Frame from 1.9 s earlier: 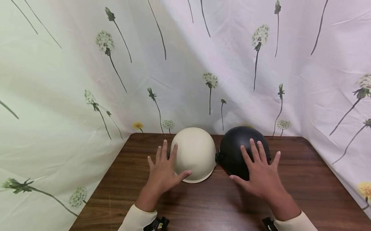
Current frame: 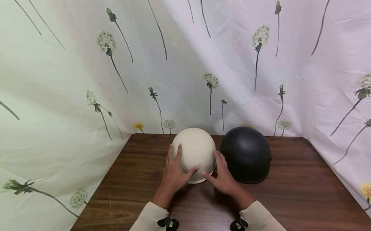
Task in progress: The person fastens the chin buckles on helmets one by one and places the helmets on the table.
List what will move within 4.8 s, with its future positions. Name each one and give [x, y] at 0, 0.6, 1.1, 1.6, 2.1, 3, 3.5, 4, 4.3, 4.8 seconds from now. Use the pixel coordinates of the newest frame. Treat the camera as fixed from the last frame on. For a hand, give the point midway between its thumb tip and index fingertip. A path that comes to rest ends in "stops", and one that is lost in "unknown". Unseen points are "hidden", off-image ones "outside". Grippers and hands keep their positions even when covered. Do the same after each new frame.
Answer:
left hand: [182, 155] [182, 155] [181, 154] [179, 153] [182, 149] [187, 147] [188, 147] [186, 147] [184, 145] [182, 144]
right hand: [201, 161] [200, 160] [200, 161] [199, 162] [199, 162] [200, 163] [200, 163] [197, 166] stops

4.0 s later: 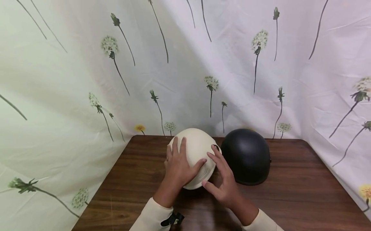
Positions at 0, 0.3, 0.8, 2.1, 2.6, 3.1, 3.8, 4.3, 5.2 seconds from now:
cream helmet with black lining: [193, 158] [193, 158] [193, 158] [190, 158] [187, 159] [180, 160] [181, 160] [188, 159] [190, 160]
left hand: [187, 148] [185, 146] [184, 145] [181, 143] [175, 144] [176, 141] [170, 141] [165, 146] [170, 149]
right hand: [198, 166] [196, 168] [196, 165] [193, 161] [190, 159] [189, 162] unknown

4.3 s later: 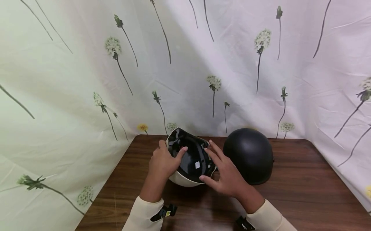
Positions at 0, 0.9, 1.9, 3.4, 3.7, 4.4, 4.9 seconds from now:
left hand: [167, 145] [172, 148] [172, 149] [168, 155] [168, 152] [166, 148] [167, 148]
right hand: [195, 162] [197, 161] [204, 159] [206, 155] [209, 153] [226, 149] [230, 148]

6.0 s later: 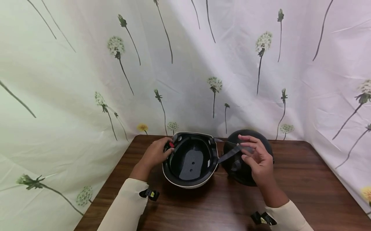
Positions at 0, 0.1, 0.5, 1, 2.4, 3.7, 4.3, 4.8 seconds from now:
right hand: [234, 149] [234, 149] [231, 147] [223, 148] [242, 151] [260, 138] [263, 135] [252, 132]

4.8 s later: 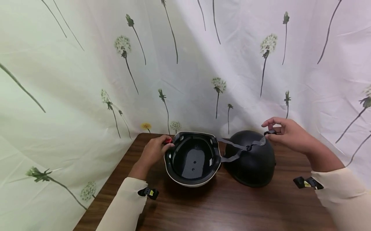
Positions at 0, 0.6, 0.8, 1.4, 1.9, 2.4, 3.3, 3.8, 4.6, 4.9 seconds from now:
left hand: [165, 143] [171, 141] [174, 140] [179, 144] [179, 144] [179, 144] [181, 146] [182, 144] [182, 147] [179, 147]
right hand: [256, 133] [225, 131] [213, 128] [190, 134] [186, 141] [184, 143] [182, 144] [183, 144] [191, 141] [195, 142]

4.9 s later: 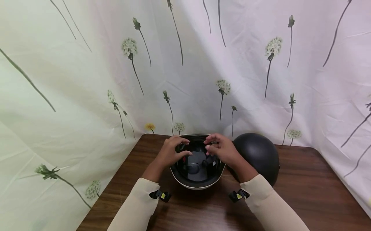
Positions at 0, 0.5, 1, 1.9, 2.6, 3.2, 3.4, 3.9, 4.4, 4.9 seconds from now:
cream helmet with black lining: [198, 162] [198, 162] [198, 162] [197, 162] [197, 162] [200, 158] [198, 156] [191, 155] [185, 157] [184, 158]
left hand: [183, 148] [177, 148] [172, 147] [170, 151] [170, 151] [170, 146] [167, 144] [163, 138] stops
right hand: [199, 143] [208, 145] [213, 149] [212, 152] [215, 151] [218, 150] [215, 151] [201, 162] [190, 171] [190, 174]

